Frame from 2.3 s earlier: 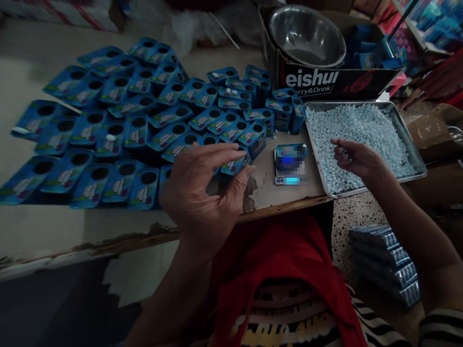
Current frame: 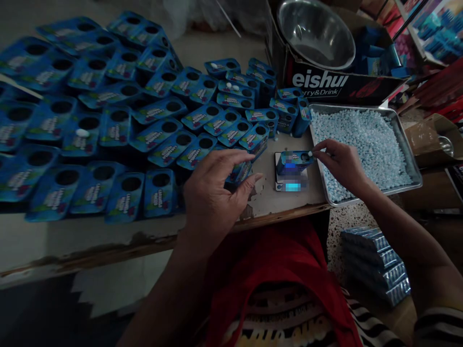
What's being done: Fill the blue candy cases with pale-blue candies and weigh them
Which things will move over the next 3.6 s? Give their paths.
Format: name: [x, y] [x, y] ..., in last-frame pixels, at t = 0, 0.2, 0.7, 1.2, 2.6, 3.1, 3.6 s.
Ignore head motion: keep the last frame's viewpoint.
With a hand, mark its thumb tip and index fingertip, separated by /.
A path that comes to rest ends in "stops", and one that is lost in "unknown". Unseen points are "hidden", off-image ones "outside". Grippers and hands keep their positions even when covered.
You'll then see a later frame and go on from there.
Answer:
blue candy case: [295, 161] [295, 161] [295, 161] [295, 161] outside outside outside
left hand: [257, 170]/[254, 158] [256, 171]/[254, 159] [258, 172]/[256, 159] [273, 166]/[275, 151] outside unknown
right hand: [314, 153]/[312, 154] [311, 154]/[309, 157] [302, 156]/[304, 156] [343, 137]/[347, 143] unknown

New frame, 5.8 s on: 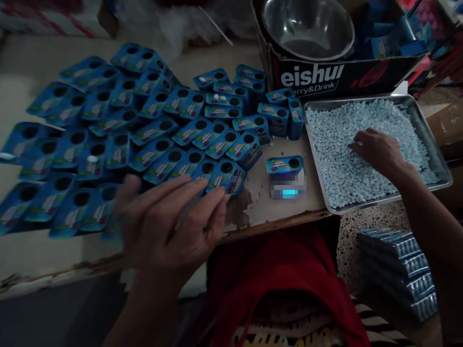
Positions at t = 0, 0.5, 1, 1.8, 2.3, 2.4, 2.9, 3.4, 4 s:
blue candy case: [285, 168] [285, 168] [313, 158] [340, 155] [298, 157] [286, 164] [285, 173] stops
handful of pale-blue candies: hidden [384, 148] [362, 137] [364, 147] [374, 150] [362, 149] [336, 151] [343, 156] hidden
left hand: [219, 208]/[225, 190] [270, 181]/[252, 149] [314, 166]/[313, 149] [341, 163]/[341, 148] [303, 167]/[298, 149] [292, 171]/[285, 155] [255, 182]/[245, 162] [235, 193]/[228, 178] [268, 183]/[257, 158]
right hand: [350, 143]/[354, 145] [381, 128]/[372, 143] [366, 115]/[360, 131] [408, 93]/[377, 123] [370, 139]/[379, 139] [359, 147]/[366, 141] [331, 153]/[334, 142] [332, 137]/[336, 146] [329, 151]/[332, 145]

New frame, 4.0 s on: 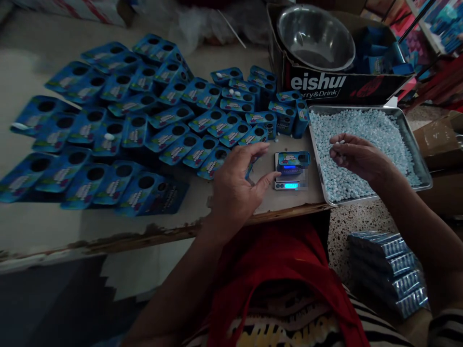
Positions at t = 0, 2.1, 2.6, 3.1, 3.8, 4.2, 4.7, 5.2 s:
blue candy case: [301, 117] [303, 139] [294, 161] [290, 159] stops
right hand: [331, 147]/[333, 142] [313, 139]/[320, 142] [309, 161]/[310, 158] [302, 140]/[301, 141] [313, 146]/[313, 145] [308, 155]/[311, 157] [324, 133]/[323, 132] unknown

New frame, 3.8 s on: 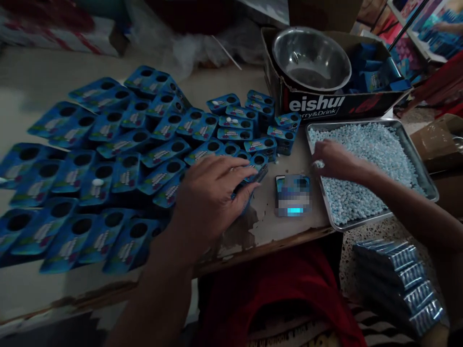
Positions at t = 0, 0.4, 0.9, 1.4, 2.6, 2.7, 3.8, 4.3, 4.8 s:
blue candy case: [293, 187] [293, 187] [293, 187] [293, 187] [293, 187] [293, 187] [334, 154] [291, 184] [295, 185]
handful of pale-blue candies: hidden hidden hidden hidden hidden hidden [336, 170] [346, 171] [334, 178]
left hand: [254, 178]/[256, 173] [227, 186]/[227, 182] [234, 179]/[234, 173] [229, 179]/[226, 175] [284, 203]/[274, 173] [292, 202]/[273, 172] [333, 158]/[329, 145] [297, 192]/[282, 173] [267, 223]/[254, 202]
right hand: [315, 166]/[315, 164] [310, 175]/[313, 175] [326, 152]/[324, 150] unknown

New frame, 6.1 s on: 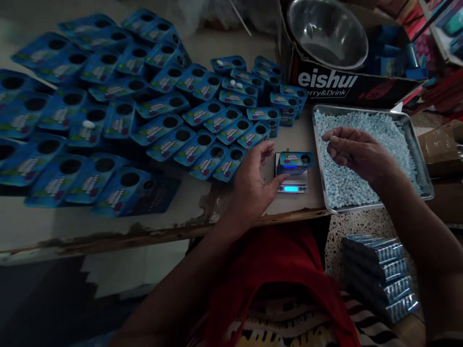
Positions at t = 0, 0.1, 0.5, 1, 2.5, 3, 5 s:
blue candy case: [294, 162] [294, 162] [330, 147] [295, 152] [295, 162] [297, 162] hidden
handful of pale-blue candies: [334, 147] [346, 141] [342, 153] [338, 163] hidden hidden hidden
left hand: [287, 175]/[275, 144] [289, 172]/[279, 146] [326, 157]/[340, 157] [301, 162]/[289, 145] [286, 162]/[279, 134] [298, 171]/[296, 144] unknown
right hand: [328, 137]/[328, 140] [337, 139]/[336, 138] [352, 141]/[339, 149] [339, 160]/[340, 152] [310, 140]/[314, 148] [303, 146]/[304, 156] [340, 161]/[344, 161]

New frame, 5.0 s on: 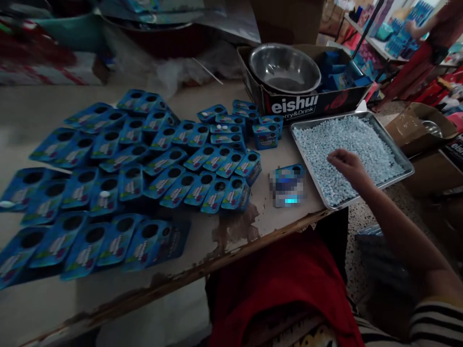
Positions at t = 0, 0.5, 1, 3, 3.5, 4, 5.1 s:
blue candy case: [248, 166] [248, 166] [248, 166] [291, 177] stops
right hand: [323, 164]/[327, 162] [313, 169]/[317, 167] [298, 160]/[301, 161] [295, 182]/[295, 181] [332, 169]/[325, 159] [343, 154]/[344, 151] [303, 162]/[300, 163]

